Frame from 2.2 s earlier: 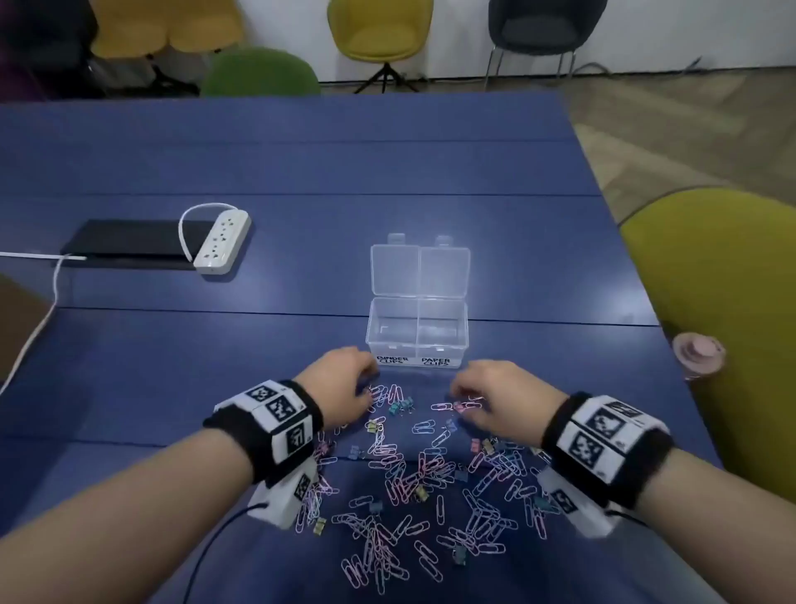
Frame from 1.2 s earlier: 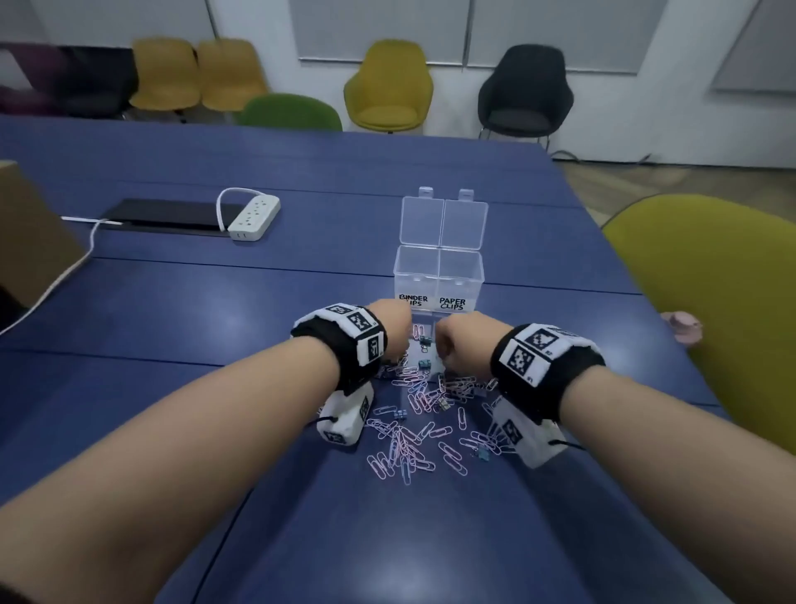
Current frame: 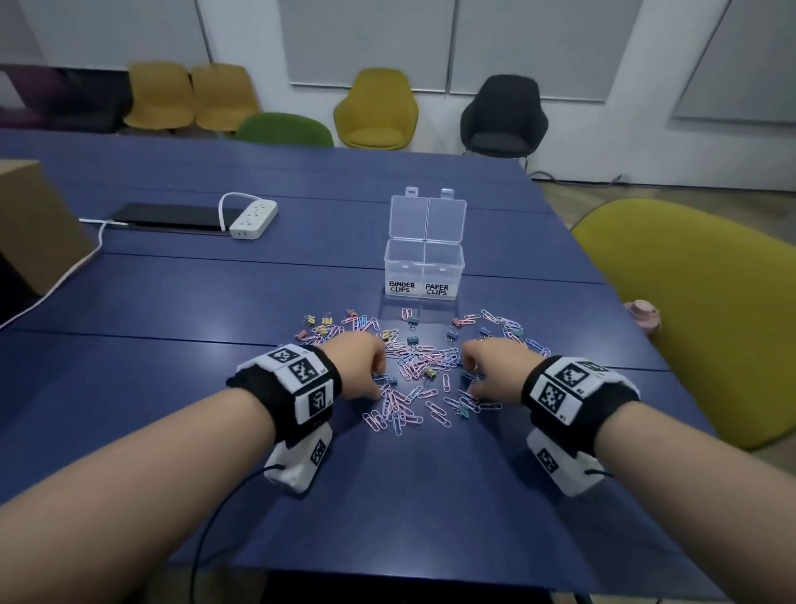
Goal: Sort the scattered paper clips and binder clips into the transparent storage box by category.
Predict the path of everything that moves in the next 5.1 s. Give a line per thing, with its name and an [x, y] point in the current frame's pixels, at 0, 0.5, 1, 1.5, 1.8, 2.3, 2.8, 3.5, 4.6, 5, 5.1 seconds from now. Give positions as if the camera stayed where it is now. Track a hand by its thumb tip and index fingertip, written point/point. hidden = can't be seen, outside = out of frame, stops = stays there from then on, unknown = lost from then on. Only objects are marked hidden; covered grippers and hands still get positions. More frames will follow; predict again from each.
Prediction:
bunch of pastel paper clips: hidden hidden [338, 332] hidden hidden hidden [380, 325] hidden hidden hidden hidden
bunch of pastel paper clips: hidden hidden [516, 337] hidden hidden hidden [487, 339] hidden hidden hidden hidden
left hand: [381, 390]/[382, 373] [381, 375]/[386, 369] [344, 309]/[353, 297] [392, 413]/[382, 399] [380, 417]/[381, 404] [384, 399]/[372, 397] [405, 311]/[401, 309] [430, 190]/[453, 219] [452, 356]/[449, 341] [444, 349]/[451, 344] [446, 343]/[450, 336]
right hand: [471, 384]/[468, 369] [460, 380]/[463, 369] [510, 319]/[511, 323] [494, 397]/[487, 385] [486, 394]/[474, 387] [471, 374]/[474, 377] [483, 342]/[485, 330] [475, 210]/[464, 210] [504, 368]/[494, 344] [503, 354]/[491, 355] [506, 353]/[492, 355]

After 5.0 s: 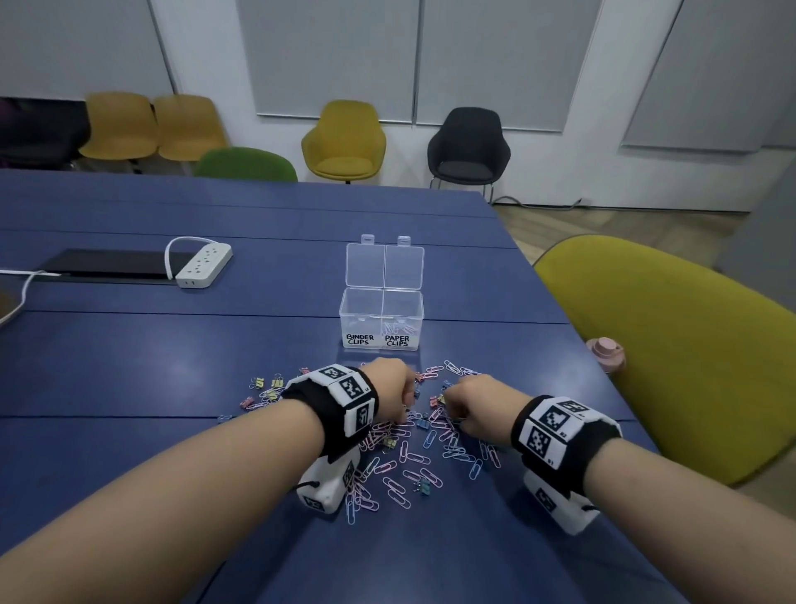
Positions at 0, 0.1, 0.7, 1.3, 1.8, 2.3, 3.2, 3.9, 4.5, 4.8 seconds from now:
bunch of pastel paper clips: hidden hidden hidden hidden [371, 379] [369, 385] [365, 396] [389, 287] hidden hidden
bunch of pastel paper clips: hidden hidden [479, 381] [468, 378] [460, 377] [460, 382] [459, 392] hidden hidden hidden
left hand: [404, 412]/[410, 406] [405, 406]/[409, 397] [376, 358]/[371, 365] [369, 431]/[379, 428] [369, 387]/[380, 388] [391, 414]/[379, 410] [382, 385]/[379, 383] [396, 252]/[406, 278] [366, 283]/[375, 283] [396, 385]/[397, 375]
right hand: [465, 415]/[454, 415] [469, 413]/[455, 415] [485, 360]/[476, 361] [449, 420]/[449, 417] [456, 383]/[475, 385] [451, 398]/[462, 410] [457, 392]/[468, 388] [432, 273]/[432, 289] [418, 251]/[408, 261] [465, 319]/[461, 324]

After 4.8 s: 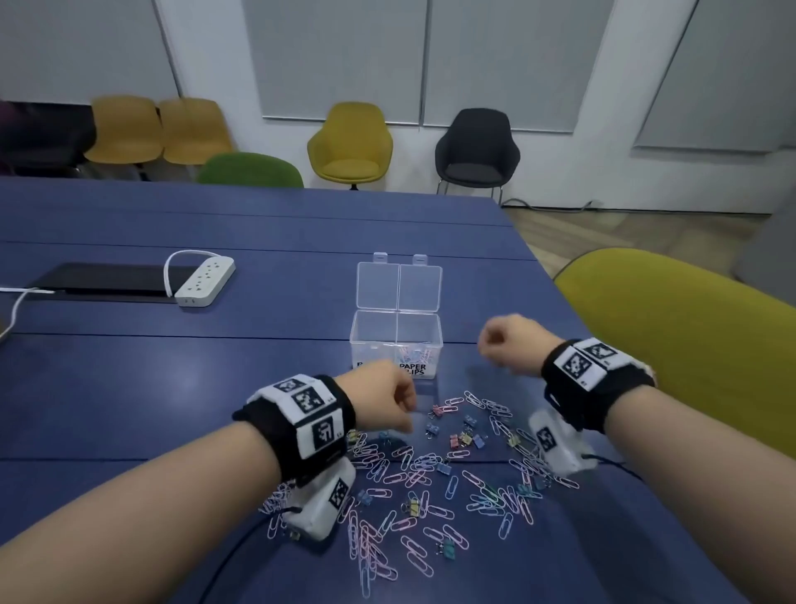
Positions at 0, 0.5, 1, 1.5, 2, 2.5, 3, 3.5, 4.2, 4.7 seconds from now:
bunch of pastel paper clips: hidden hidden hidden [398, 409] hidden hidden hidden hidden hidden [339, 447]
bunch of pastel paper clips: hidden hidden hidden [516, 412] [494, 430] [471, 447] [455, 451] hidden hidden hidden
left hand: [412, 424]/[413, 412] [409, 460]/[403, 432] [412, 448]/[414, 449] [404, 405]/[411, 397] [430, 478]/[414, 456] [404, 433]/[409, 438] [393, 427]/[384, 442] [371, 563]/[390, 524] [385, 519]/[379, 520] [351, 426]/[359, 426]
right hand: [486, 347]/[483, 352] [485, 415]/[476, 413] [481, 431]/[477, 432] [513, 404]/[516, 403] [479, 502]/[483, 477] [469, 450]/[480, 454] [454, 433]/[456, 448] [433, 519]/[418, 491] [461, 516]/[455, 512] [451, 500]/[461, 507]

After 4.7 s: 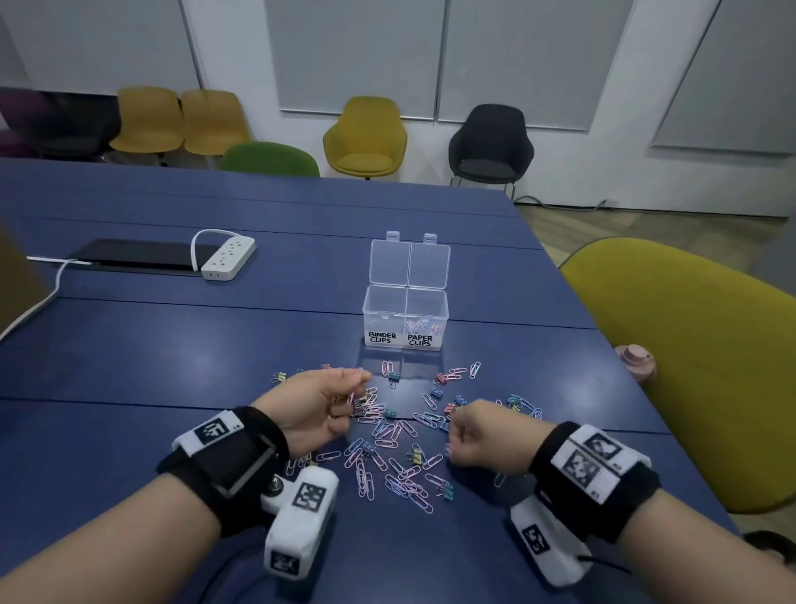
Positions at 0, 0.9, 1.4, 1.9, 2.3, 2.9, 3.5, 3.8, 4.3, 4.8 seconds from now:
bunch of pastel paper clips: hidden hidden hidden hidden hidden [388, 376] [395, 373] [398, 371] [404, 368] hidden
left hand: [364, 381]/[371, 381] [399, 243]/[418, 271] [313, 352]/[314, 355] [293, 428]/[306, 409] [284, 404]/[302, 407] [255, 365]/[268, 361] [299, 421]/[293, 419] [300, 420]/[289, 422] [254, 363]/[256, 363] [274, 425]/[278, 404]
right hand: [452, 452]/[461, 458] [448, 269]/[439, 264] [425, 297]/[420, 307] [372, 405]/[367, 398] [372, 406]/[375, 402] [391, 377]/[394, 387] [371, 401]/[373, 402] [373, 402]/[369, 405] [397, 353]/[395, 355] [381, 367]/[356, 379]

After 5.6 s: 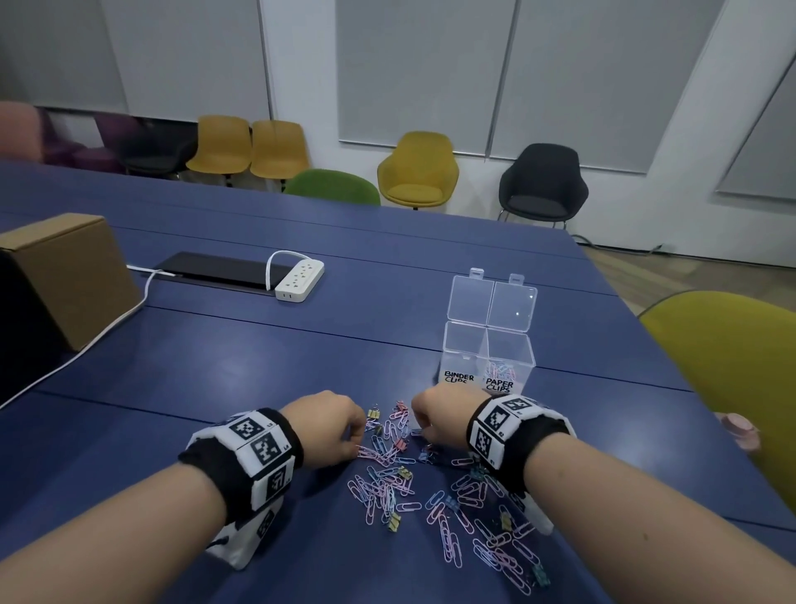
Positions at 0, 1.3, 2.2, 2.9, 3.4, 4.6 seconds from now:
left hand: [359, 442]/[358, 444] [490, 292]/[501, 321] [492, 254]/[490, 289] [431, 370]/[430, 368] [347, 458]/[347, 438] [341, 447]/[346, 432]
right hand: [429, 421]/[426, 423] [538, 319]/[550, 349] [509, 323]/[511, 326] [525, 347]/[513, 346] [408, 438]/[437, 425] [435, 442]/[438, 424]

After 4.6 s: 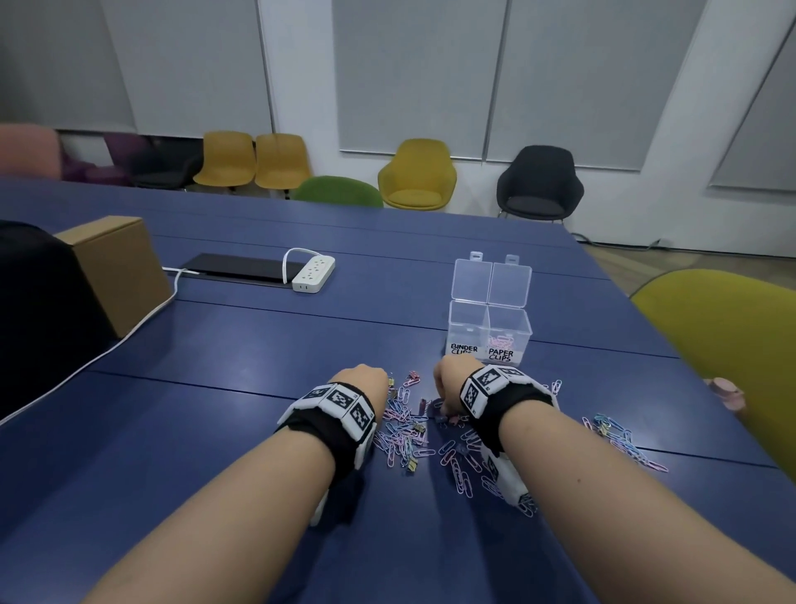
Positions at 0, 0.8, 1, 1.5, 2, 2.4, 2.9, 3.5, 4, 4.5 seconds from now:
bunch of pastel paper clips: hidden hidden hidden hidden [369, 384] [373, 381] [378, 377] [384, 372] hidden hidden
bunch of pastel paper clips: hidden hidden hidden [459, 380] [533, 386] [533, 389] [533, 392] [533, 397] hidden hidden
left hand: [363, 407]/[366, 396] [368, 408]/[364, 403] [369, 412]/[371, 409] [379, 409]/[373, 411] [371, 367]/[377, 363] [388, 442]/[393, 429] [384, 441]/[384, 437] [387, 374]/[387, 376] [451, 431]/[469, 445] [461, 482]/[467, 475]
right hand: [445, 404]/[447, 391] [441, 404]/[446, 400] [447, 403]/[446, 402] [468, 397]/[459, 385] [521, 370]/[523, 370] [485, 433]/[476, 431] [484, 438]/[486, 444] [525, 399]/[542, 395] [524, 437]/[527, 452] [505, 485]/[503, 478]

